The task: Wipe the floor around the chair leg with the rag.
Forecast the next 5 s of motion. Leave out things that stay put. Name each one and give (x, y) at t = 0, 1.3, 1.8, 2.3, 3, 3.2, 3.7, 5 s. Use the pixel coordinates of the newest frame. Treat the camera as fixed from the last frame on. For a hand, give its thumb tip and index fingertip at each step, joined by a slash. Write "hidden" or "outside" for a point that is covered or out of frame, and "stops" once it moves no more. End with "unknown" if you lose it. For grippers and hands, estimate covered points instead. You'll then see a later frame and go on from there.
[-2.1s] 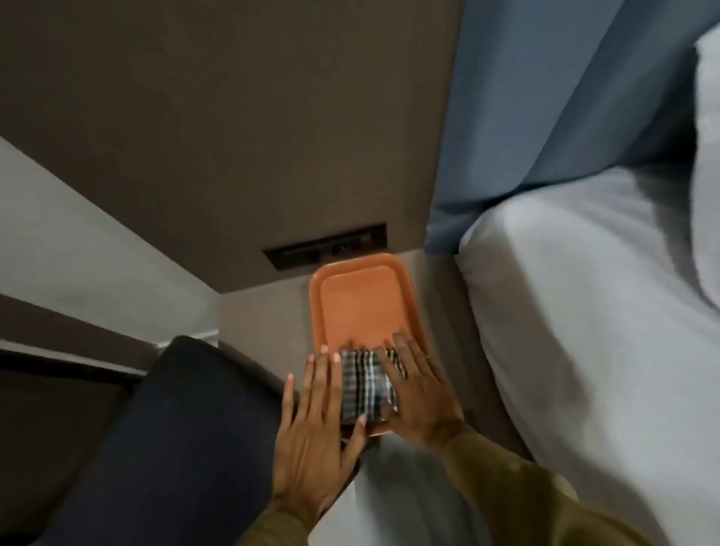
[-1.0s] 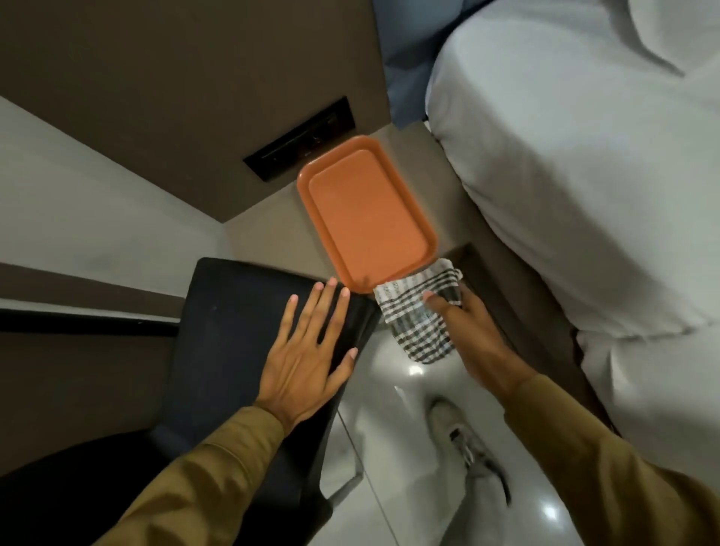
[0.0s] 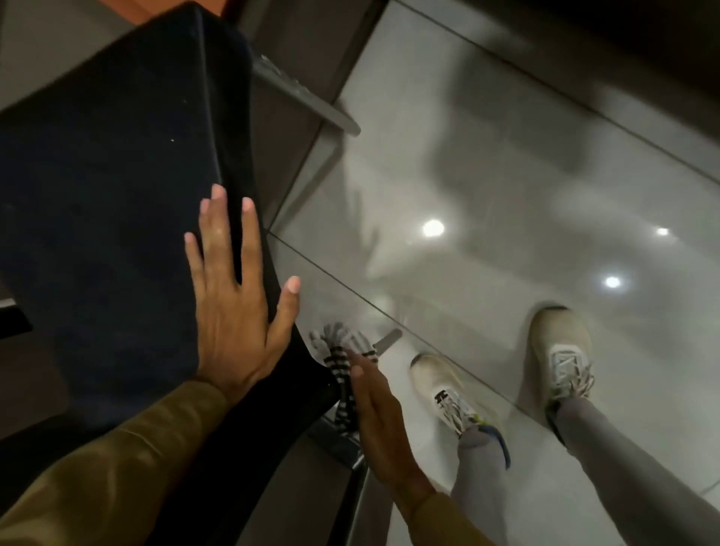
black and white checkered rag: (343, 366) (346, 339) (343, 342) (342, 346) (347, 336) (370, 328) (369, 331) (380, 322)
left hand: (287, 268)/(240, 203) (279, 268)/(240, 201) (276, 267)/(242, 203) (279, 266)/(241, 202) (274, 266)/(240, 203) stops
right hand: (359, 364)/(344, 346) (361, 343)/(360, 321) (355, 360)/(351, 337) (354, 372)/(356, 343) (363, 345)/(356, 329) (380, 319)/(374, 320) (381, 331)/(376, 322) (381, 325)/(379, 319)

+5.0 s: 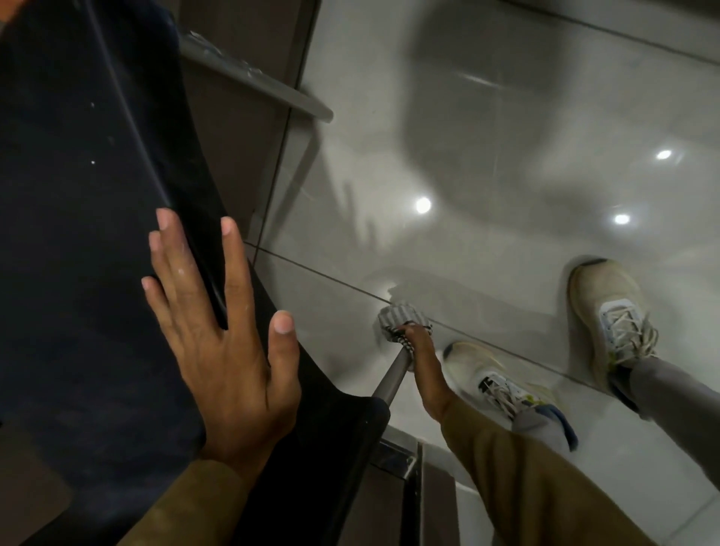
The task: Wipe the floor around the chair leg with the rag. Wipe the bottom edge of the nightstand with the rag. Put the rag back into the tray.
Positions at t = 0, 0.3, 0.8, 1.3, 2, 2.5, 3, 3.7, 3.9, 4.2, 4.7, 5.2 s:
black and white checkered rag: (403, 322) (367, 359) (408, 225) outside (217, 32) (209, 1) outside (206, 28) (266, 70) (194, 11) (238, 42) outside
left hand: (270, 302)/(216, 224) (272, 297)/(215, 220) (169, 60)/outside outside outside outside outside outside outside outside outside outside
right hand: (406, 327)/(401, 319) (390, 370)/(371, 374) (436, 182)/(402, 209) (201, 21)/outside (222, 53)/(202, 49) (204, 12)/(200, 1) (189, 11)/outside (214, 21)/(223, 18) (264, 32)/(287, 58) (202, 31)/(207, 21) (237, 23)/(251, 57) outside

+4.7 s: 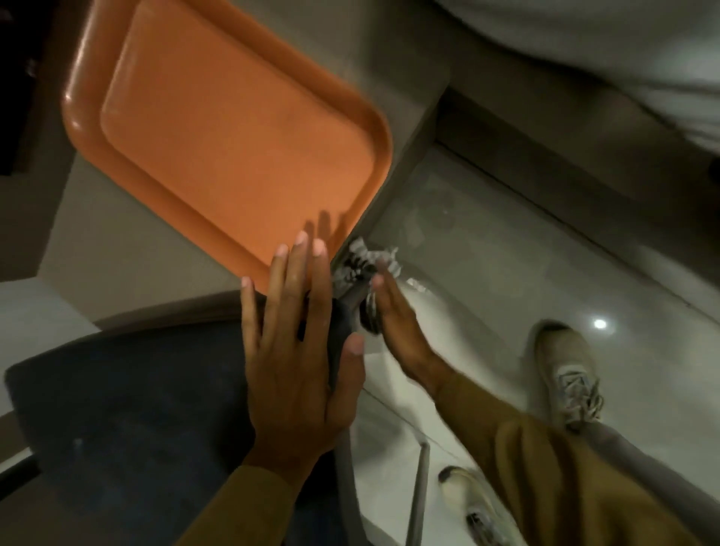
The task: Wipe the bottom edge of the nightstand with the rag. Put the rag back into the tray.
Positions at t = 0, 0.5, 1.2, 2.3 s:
black and white checkered rag: (364, 268) (422, 297) (124, 138) (263, 187)
left hand: (352, 323)/(317, 249) (338, 316)/(292, 246) (130, 215)/(96, 182) (319, 224)/(231, 193)
right hand: (373, 271)/(366, 268) (450, 242)/(405, 262) (183, 112)/(155, 65) (308, 187)/(270, 128)

